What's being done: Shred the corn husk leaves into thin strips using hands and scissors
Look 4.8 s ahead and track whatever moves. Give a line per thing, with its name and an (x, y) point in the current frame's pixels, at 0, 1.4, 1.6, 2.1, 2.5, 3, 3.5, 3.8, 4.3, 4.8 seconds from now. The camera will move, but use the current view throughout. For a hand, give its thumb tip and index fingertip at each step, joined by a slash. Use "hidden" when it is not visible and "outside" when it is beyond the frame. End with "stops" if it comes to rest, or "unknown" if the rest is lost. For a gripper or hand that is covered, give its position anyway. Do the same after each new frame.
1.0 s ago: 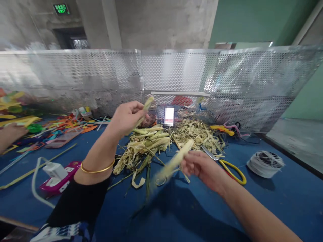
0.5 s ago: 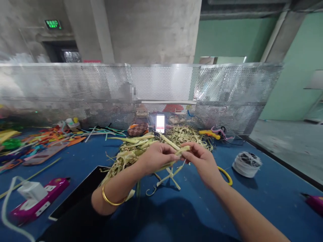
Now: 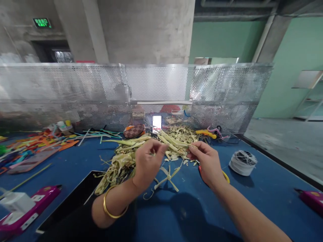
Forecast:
pale flat corn husk leaf: (179, 143) (170, 150) (170, 150) (181, 140) (176, 157) (180, 166) (182, 167) (180, 164) (172, 157) (181, 152)
left hand: (168, 145)/(166, 151) (178, 158)/(177, 156) (177, 157)/(174, 155) (170, 150)/(167, 154) (179, 164)/(176, 164) (184, 171)/(182, 172) (185, 174)/(178, 176) (182, 173)/(173, 174) (174, 156)/(170, 162) (183, 151)/(180, 155)
right hand: (188, 147)/(189, 149) (178, 153)/(178, 158) (179, 153)/(179, 156) (188, 147)/(190, 154) (176, 157)/(177, 155) (179, 154)/(182, 156) (185, 147)/(187, 151) (186, 147)/(188, 147) (184, 146)/(187, 150) (184, 146)/(188, 154)

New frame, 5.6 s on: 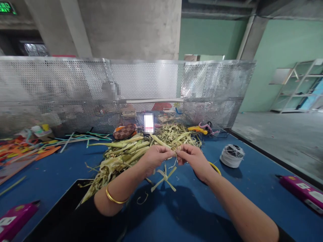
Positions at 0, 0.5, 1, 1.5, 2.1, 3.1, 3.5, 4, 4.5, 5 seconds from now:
pale flat corn husk leaf: (175, 153) (162, 150) (158, 148) (159, 150) (162, 151) (174, 156) (169, 159) (164, 164) (163, 176) (170, 198)
red and yellow handled scissors: (210, 167) (198, 165) (200, 159) (184, 165) (185, 166) (203, 174) stops
left hand: (178, 152)/(173, 159) (165, 146)/(161, 150) (161, 142)/(160, 146) (159, 140)/(158, 144) (163, 144)/(163, 150) (180, 156)/(176, 162) (162, 156)/(159, 159) (154, 148)/(153, 157) (163, 158)/(161, 159) (174, 168)/(173, 176)
right hand: (174, 151)/(178, 158) (204, 168)/(200, 162) (197, 166)/(191, 157) (180, 174)/(178, 162) (179, 167)/(176, 164) (178, 154)/(176, 153) (181, 159)/(178, 156) (174, 173)/(178, 177) (171, 171)/(171, 173) (171, 167)/(176, 172)

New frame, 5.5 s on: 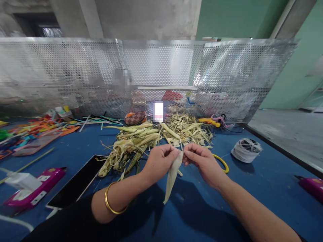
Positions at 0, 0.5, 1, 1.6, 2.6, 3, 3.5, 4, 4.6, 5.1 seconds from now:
pale flat corn husk leaf: (173, 174) (174, 176) (172, 177) (166, 163) (171, 173) (166, 165) (172, 148) (175, 145) (176, 149) (171, 145)
left hand: (180, 152)/(179, 161) (182, 153)/(181, 162) (182, 151)/(178, 160) (168, 140)/(167, 147) (175, 148)/(174, 154) (169, 146)/(168, 156) (179, 156)/(174, 162) (180, 159)/(176, 160) (182, 162)/(179, 163) (180, 156)/(175, 161)
right hand: (183, 150)/(184, 155) (181, 152)/(184, 158) (183, 156)/(183, 161) (189, 212)/(197, 219) (176, 176)/(166, 174) (171, 189)/(166, 192) (177, 171)/(171, 174) (177, 164)/(180, 168) (179, 163)/(182, 159) (177, 166)/(175, 165)

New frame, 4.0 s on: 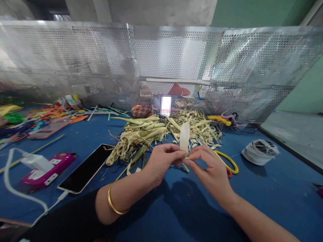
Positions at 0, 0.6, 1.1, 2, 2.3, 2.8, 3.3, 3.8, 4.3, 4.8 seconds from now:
pale flat corn husk leaf: (185, 140) (186, 144) (180, 139) (183, 144) (185, 143) (181, 140) (182, 141) (189, 143) (191, 143) (195, 145)
left hand: (190, 154)/(185, 155) (193, 158)/(188, 158) (190, 151)/(184, 156) (195, 158)/(188, 158) (197, 160)/(188, 159) (190, 155)/(183, 157) (191, 156)/(185, 158) (189, 158)/(188, 157) (193, 161)/(189, 156) (191, 160)/(189, 158)
right hand: (186, 159)/(189, 163) (187, 159)/(191, 155) (186, 161)/(184, 160) (190, 156)/(193, 155) (189, 155)/(192, 155) (190, 157)/(185, 158) (192, 157)/(186, 160) (191, 156)/(190, 161) (192, 157)/(194, 154) (191, 155)/(193, 153)

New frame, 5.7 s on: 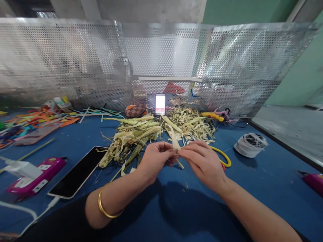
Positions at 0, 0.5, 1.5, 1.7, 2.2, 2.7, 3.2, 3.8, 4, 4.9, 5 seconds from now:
pale flat corn husk leaf: (175, 141) (180, 138) (180, 141) (177, 139) (176, 138) (187, 144) (190, 150) (176, 138) (177, 137) (181, 140) (183, 141)
left hand: (181, 151)/(177, 154) (181, 149)/(178, 153) (182, 150)/(178, 154) (181, 149)/(177, 153) (182, 153)/(180, 156) (179, 153)/(183, 157) (186, 156)/(181, 159) (180, 150)/(176, 159) (180, 150)/(177, 159) (182, 150)/(180, 155) (184, 152)/(181, 156)
right hand: (185, 154)/(176, 156) (185, 151)/(181, 153) (183, 152)/(183, 157) (183, 152)/(180, 157) (183, 152)/(180, 157) (183, 152)/(183, 154) (184, 152)/(184, 151) (183, 154)/(183, 159) (183, 153)/(180, 157) (182, 151)/(183, 156) (182, 152)/(183, 155)

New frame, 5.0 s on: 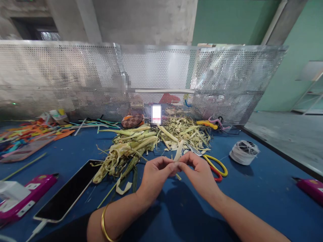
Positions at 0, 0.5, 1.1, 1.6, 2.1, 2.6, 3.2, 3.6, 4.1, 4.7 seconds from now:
pale flat corn husk leaf: (179, 151) (173, 150) (175, 151) (175, 152) (173, 149) (173, 151) (175, 155) (175, 157) (173, 151) (175, 153)
left hand: (180, 163)/(177, 167) (175, 160)/(171, 171) (176, 162)/(174, 166) (178, 163)/(174, 165) (175, 159)/(173, 167) (177, 161)/(174, 163) (178, 161)/(173, 164) (180, 165)/(175, 166) (178, 161)/(174, 162) (177, 162)/(175, 165)
right hand: (178, 163)/(180, 167) (177, 163)/(176, 166) (179, 162)/(179, 166) (179, 162)/(180, 164) (178, 162)/(177, 164) (179, 161)/(178, 165) (179, 162)/(180, 163) (179, 161)/(181, 159) (179, 161)/(178, 164) (180, 161)/(180, 164)

